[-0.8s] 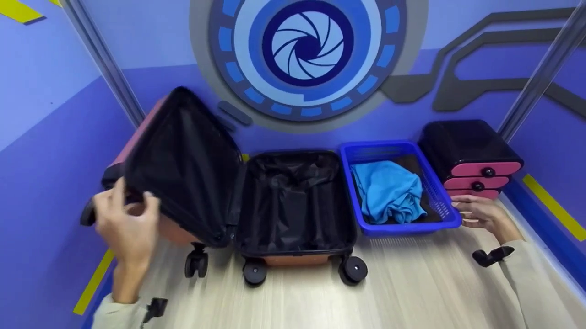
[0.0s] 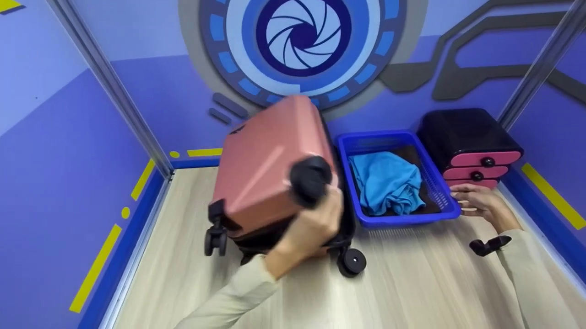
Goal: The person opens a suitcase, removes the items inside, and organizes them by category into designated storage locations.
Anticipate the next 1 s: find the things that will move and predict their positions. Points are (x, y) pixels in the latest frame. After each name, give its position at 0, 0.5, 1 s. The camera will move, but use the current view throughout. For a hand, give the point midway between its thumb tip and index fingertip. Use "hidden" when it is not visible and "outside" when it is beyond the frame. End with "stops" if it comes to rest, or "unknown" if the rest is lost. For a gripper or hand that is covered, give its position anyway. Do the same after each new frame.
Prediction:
pink hard-shell suitcase: (275, 174) (291, 185) (291, 186)
left hand: (336, 202) (346, 256) (318, 248)

